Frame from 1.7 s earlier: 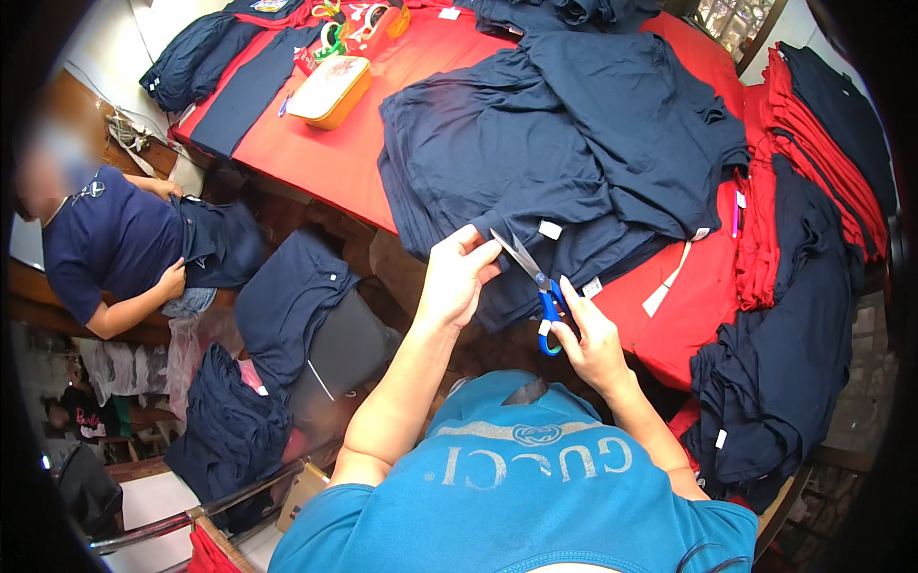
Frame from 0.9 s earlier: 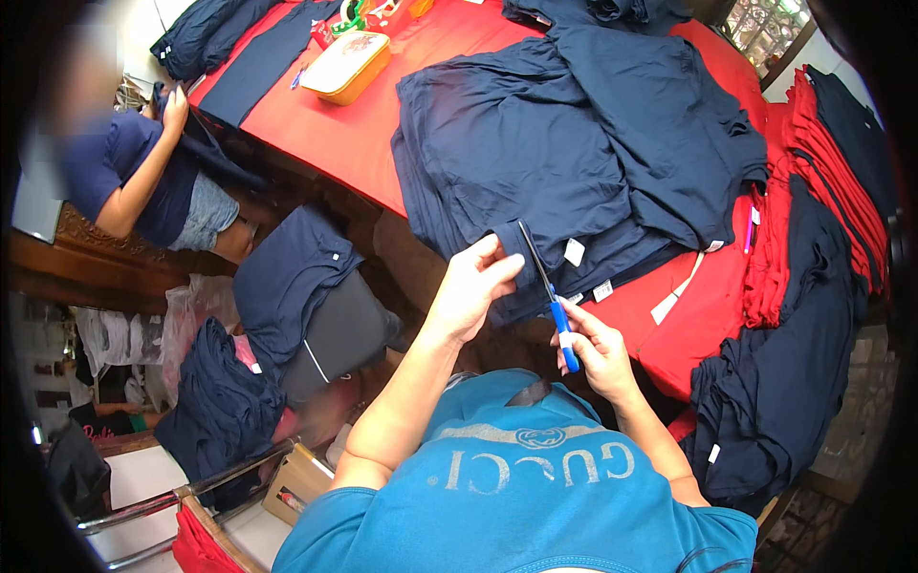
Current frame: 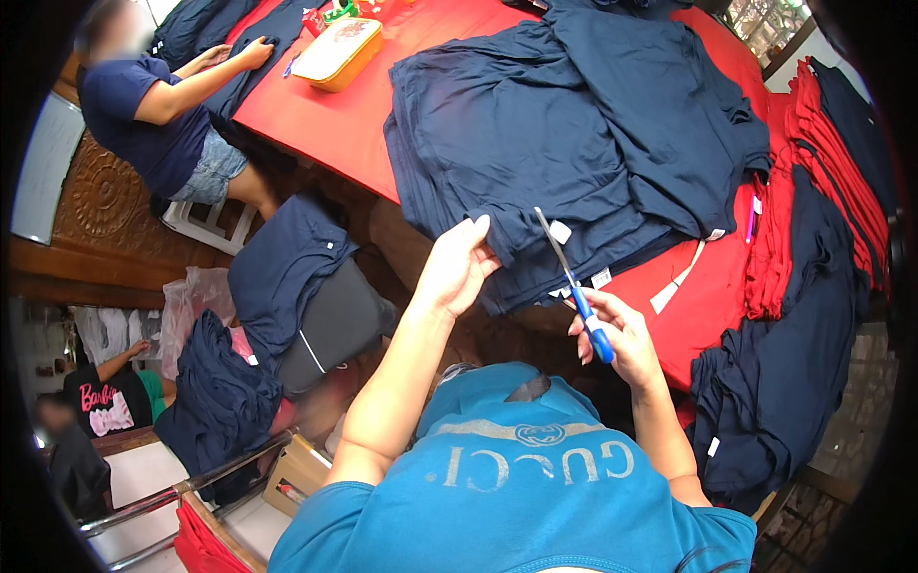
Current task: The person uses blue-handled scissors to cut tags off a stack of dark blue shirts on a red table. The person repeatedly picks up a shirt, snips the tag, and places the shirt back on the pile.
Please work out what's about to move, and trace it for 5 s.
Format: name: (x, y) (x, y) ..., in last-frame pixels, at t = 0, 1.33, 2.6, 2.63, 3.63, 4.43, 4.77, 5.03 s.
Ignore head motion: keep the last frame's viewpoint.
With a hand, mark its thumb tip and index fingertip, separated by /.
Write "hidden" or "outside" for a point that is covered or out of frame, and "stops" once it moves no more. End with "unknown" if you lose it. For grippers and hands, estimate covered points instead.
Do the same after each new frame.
blue-handled scissors: (575, 289) (552, 286) (557, 297) (556, 296) (551, 291) (545, 270) stops
dark blue shirt: (514, 150) (514, 141) (519, 140) (518, 139) (515, 141) (525, 135) stops
left hand: (487, 222)/(499, 217) (509, 237)/(507, 214) (515, 239)/(516, 230) (513, 238)/(514, 227) (516, 252)/(515, 228) (519, 245)/(522, 208) (505, 214)/(507, 205) (496, 208)/(500, 198)
right hand: (592, 325)/(577, 292) (567, 331)/(563, 294) (568, 344)/(574, 296) (568, 345)/(575, 297) (565, 334)/(557, 295) (555, 311)/(555, 268) (553, 306)/(553, 263) (550, 317)/(562, 264)

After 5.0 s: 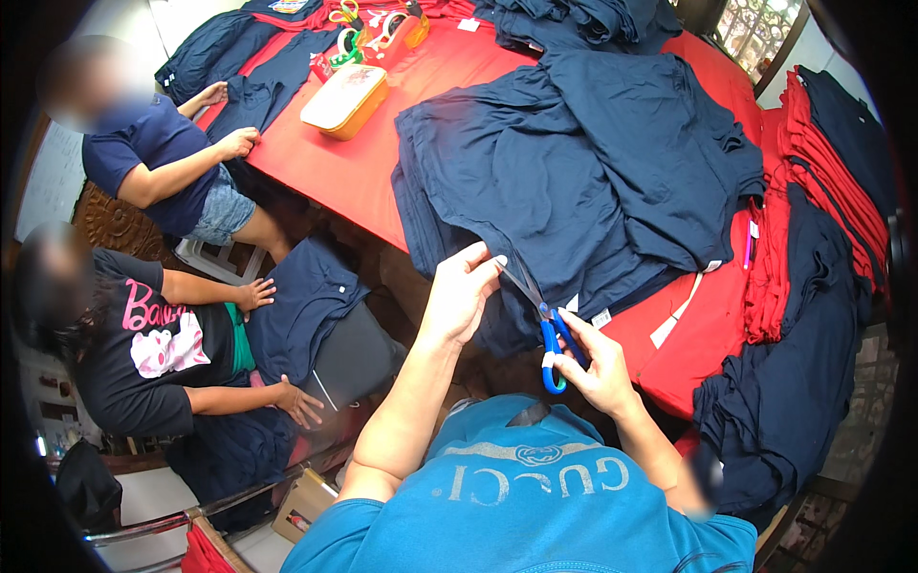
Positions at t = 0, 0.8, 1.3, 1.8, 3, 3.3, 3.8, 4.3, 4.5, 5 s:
blue-handled scissors: (545, 312) (544, 304) (539, 297) (530, 283) (532, 260) (538, 269) (545, 264) (547, 258) (545, 247) (551, 240)
dark blue shirt: (526, 186) (526, 188) (523, 183) (515, 180) (531, 176) (536, 177) (540, 177) (539, 173) stops
left hand: (499, 261)/(502, 252) (517, 279)/(516, 250) (518, 287)/(517, 249) (499, 259)/(508, 232) (512, 239)/(513, 205) (508, 229)/(508, 195) (512, 222)/(515, 194) (513, 212)/(517, 189) (521, 221)/(523, 189) (526, 213)/(524, 181)
right hand: (553, 361)/(563, 311) (552, 350)/(560, 305) (550, 337)/(553, 299) (535, 323)/(542, 286) (541, 302)/(547, 262) (547, 310)/(552, 271) (555, 305)/(558, 268) (558, 298)/(558, 260) (555, 290)/(558, 250) (563, 281)/(564, 239)

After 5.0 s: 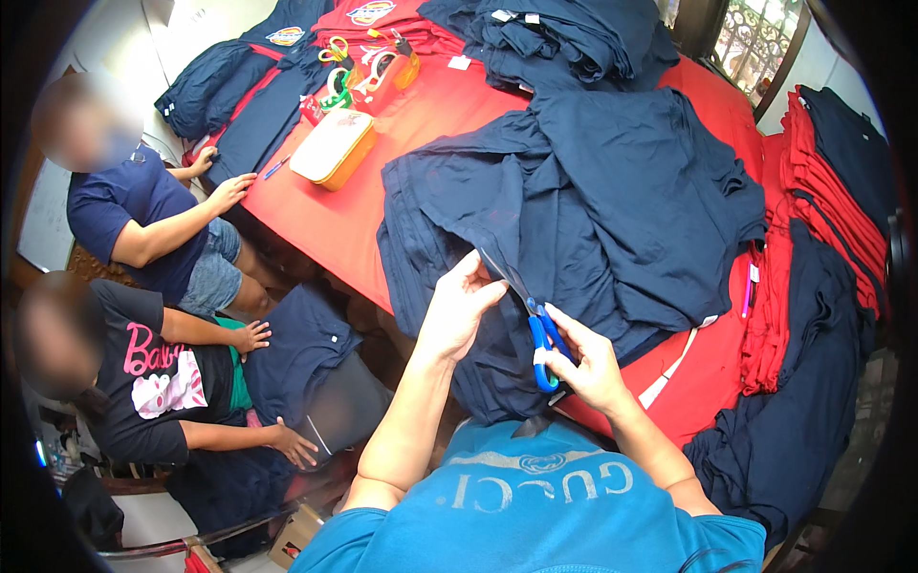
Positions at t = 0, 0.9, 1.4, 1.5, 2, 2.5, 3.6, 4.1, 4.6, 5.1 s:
blue-handled scissors: (534, 311) (539, 295) (536, 291) (534, 292) (525, 276) (540, 266) (524, 275) (549, 274) (555, 269) hidden
dark blue shirt: (525, 236) (523, 236) (522, 234) (520, 234) (520, 224) (511, 234) (511, 237) (479, 221) stops
left hand: (506, 287)/(506, 251) (514, 277)/(503, 238) (508, 268)/(501, 236) (500, 262)/(493, 232) (501, 257)/(493, 225) (461, 228)/(463, 226) (478, 238)/(476, 238) (369, 249)/(342, 237) (379, 254)/(349, 240) (387, 252)/(355, 236)
right hand: (544, 354)/(548, 309) (554, 337)/(549, 301) (553, 329)/(547, 294) (552, 329)/(546, 294) (544, 311)/(536, 281) (550, 313)/(551, 267) (544, 308)/(536, 276) (562, 306)/(557, 277) (571, 299)/(570, 274) (385, 223)/(382, 222)

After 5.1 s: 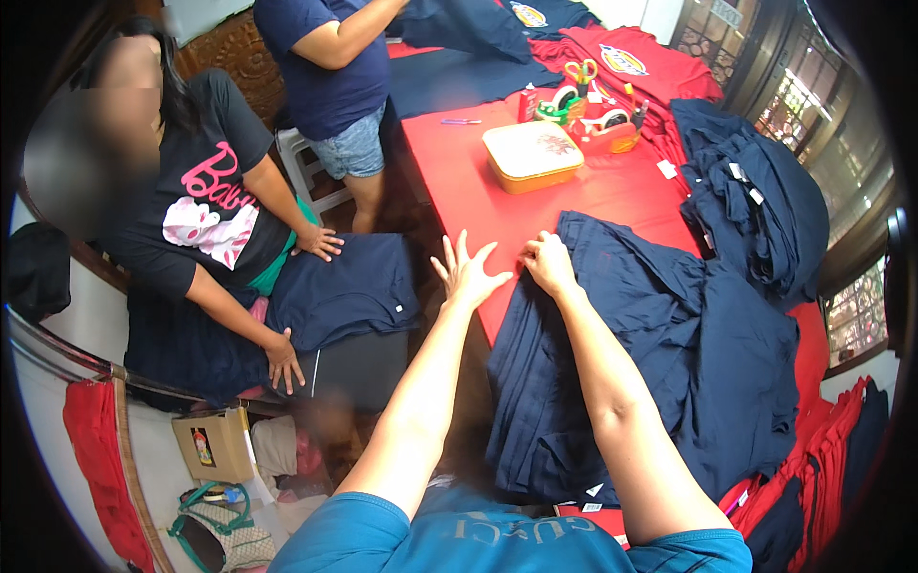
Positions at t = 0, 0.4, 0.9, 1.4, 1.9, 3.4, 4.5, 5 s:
blue-handled scissors: hidden hidden hidden hidden hidden (548, 480) (575, 463) (634, 412)
dark blue shirt: (631, 329) (631, 329) (631, 329) (631, 329) (631, 329) (605, 362) (730, 384) (730, 384)
dark blue shirt: hidden hidden hidden hidden hidden hidden (592, 390) (602, 361)
right hand: (526, 256)/(524, 253) (525, 273)/(523, 274) (529, 274)/(523, 270) (528, 276)/(526, 278) (533, 267)/(527, 257) (542, 503)/(569, 478) (551, 487)/(583, 462) (622, 436)/(644, 419)

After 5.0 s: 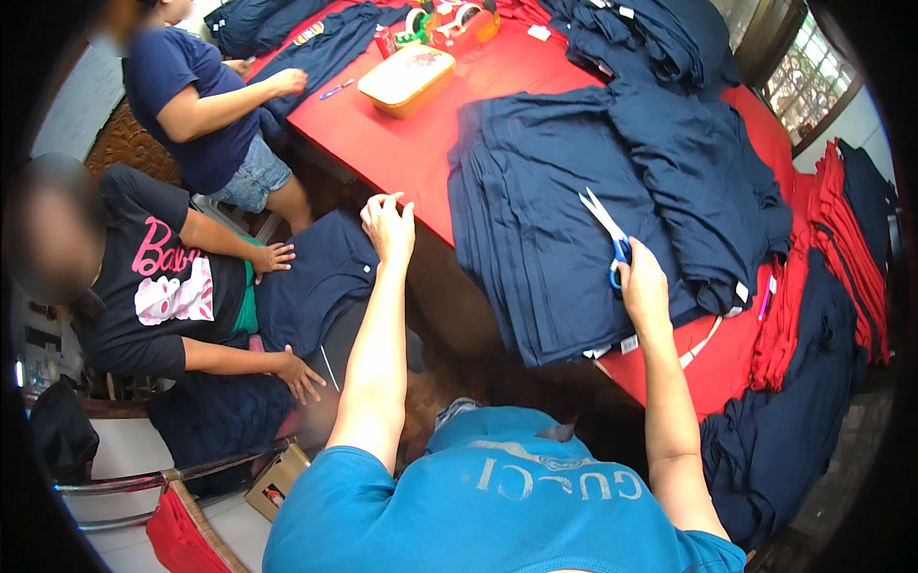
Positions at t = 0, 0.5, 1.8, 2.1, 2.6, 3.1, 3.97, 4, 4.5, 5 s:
blue-handled scissors: (618, 239) (598, 219) (613, 236) (613, 236) (613, 236) (613, 236) (605, 373) (605, 378) (606, 357) (587, 346)
dark blue shirt: (559, 229) (559, 229) (559, 229) (559, 229) (559, 229) (559, 229) (589, 238) (590, 240) (597, 219) (598, 216)
left hand: (413, 209)/(400, 196) (425, 211)/(404, 186) (429, 213)/(406, 186) (430, 213)/(407, 187) (429, 214)/(407, 188) (425, 212)/(408, 192) (558, 330)/(551, 324) (561, 337)/(556, 329) (552, 268)/(554, 250) (556, 292)/(556, 275)
right hand: (622, 268)/(633, 243) (588, 248)/(582, 230) (466, 194)/(448, 197) (466, 194)/(447, 197) (452, 201)/(435, 198) (516, 230)/(513, 215) (602, 407)/(606, 369) (600, 410)/(606, 372) (588, 396)/(607, 358) (573, 386)/(596, 345)

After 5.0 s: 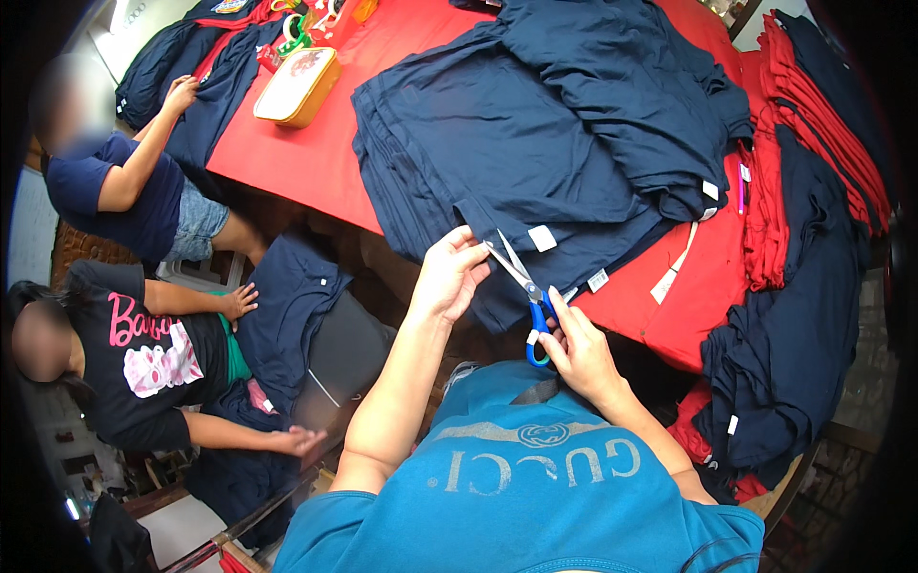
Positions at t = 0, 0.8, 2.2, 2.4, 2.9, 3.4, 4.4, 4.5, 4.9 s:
blue-handled scissors: (534, 294) (535, 287) (529, 288) (533, 296) (530, 287) (520, 272) (555, 248) (554, 244) (584, 224)
dark blue shirt: (499, 150) (498, 145) (495, 155) (494, 158) (494, 154) (489, 149) (498, 158) (499, 159) (477, 170)
left hand: (488, 246)/(484, 228) (495, 249)/(497, 228) (510, 277)/(504, 241) (500, 264)/(497, 237) (497, 254)/(496, 224) (490, 241)/(490, 211) (421, 137)/(434, 132) (390, 109)/(407, 111) (335, 63)/(324, 60)
right hand: (542, 339)/(553, 289) (545, 331)/(546, 290) (542, 339)/(548, 290) (549, 344)/(549, 299) (544, 334)/(545, 293) (535, 321)/(539, 278) (562, 299)/(566, 246) (558, 301)/(564, 247) (574, 283)/(587, 235)

